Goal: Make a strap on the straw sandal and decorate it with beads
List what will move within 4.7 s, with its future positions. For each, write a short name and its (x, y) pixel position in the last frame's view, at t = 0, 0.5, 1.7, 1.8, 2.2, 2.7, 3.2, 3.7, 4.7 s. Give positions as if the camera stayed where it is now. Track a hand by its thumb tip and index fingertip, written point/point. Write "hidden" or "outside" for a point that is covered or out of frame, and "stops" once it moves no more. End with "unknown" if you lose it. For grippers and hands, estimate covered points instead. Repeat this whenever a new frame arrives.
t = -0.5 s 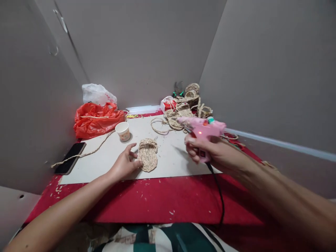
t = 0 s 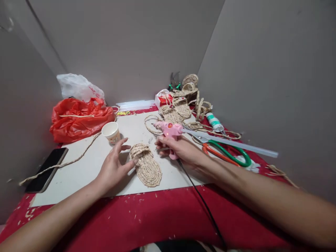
pink hot glue gun: (171, 132) hidden (180, 135) (176, 135) (172, 136) (171, 136) (167, 139) (171, 141) (169, 142)
paper cup of beads: (111, 133) (111, 133) (112, 132) (112, 133) (118, 138) (119, 137) (112, 136) stops
left hand: (135, 159)/(128, 140) (143, 155)/(140, 137) (119, 136)/(98, 114) (119, 135)/(98, 115) (123, 142)/(109, 121) (124, 143)/(115, 123) (117, 145)/(108, 124) (109, 138)/(114, 140) (110, 137)/(110, 138)

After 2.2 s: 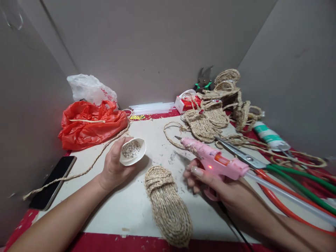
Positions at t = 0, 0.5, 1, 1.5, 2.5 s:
pink hot glue gun: (214, 161) (212, 161) (207, 165) (213, 169) (205, 167)
paper cup of beads: (132, 151) (133, 150) (125, 149) (126, 153) (126, 153)
left hand: (138, 159)/(123, 134) (139, 158)/(129, 134) (130, 161)/(120, 134) (121, 152)/(127, 153) (122, 152)/(122, 152)
right hand: (190, 166)/(189, 168) (188, 166)/(188, 171) (185, 170)/(187, 180) (189, 172)/(185, 178) (184, 172)/(177, 158)

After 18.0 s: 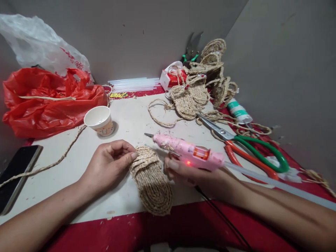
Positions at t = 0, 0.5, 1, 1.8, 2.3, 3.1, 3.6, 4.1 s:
pink hot glue gun: (190, 153) hidden hidden (172, 134) (172, 134) (194, 155) hidden hidden
left hand: (138, 155)/(135, 157) (132, 150)/(130, 155) (137, 154)/(134, 154) (139, 154)/(135, 158) (138, 156)/(136, 159) (131, 150)/(133, 149) (132, 151)/(131, 154) (135, 155)/(135, 159)

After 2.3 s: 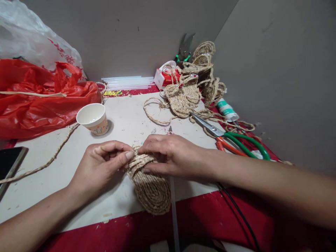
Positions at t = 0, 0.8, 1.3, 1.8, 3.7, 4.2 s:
pink hot glue gun: (170, 132) (191, 152) hidden hidden (188, 178) hidden
left hand: (135, 155)/(133, 158) (127, 148)/(130, 148) (129, 150)/(127, 153) (132, 154)/(132, 158) stops
right hand: (147, 168)/(139, 156) (203, 159)/(196, 149) unknown

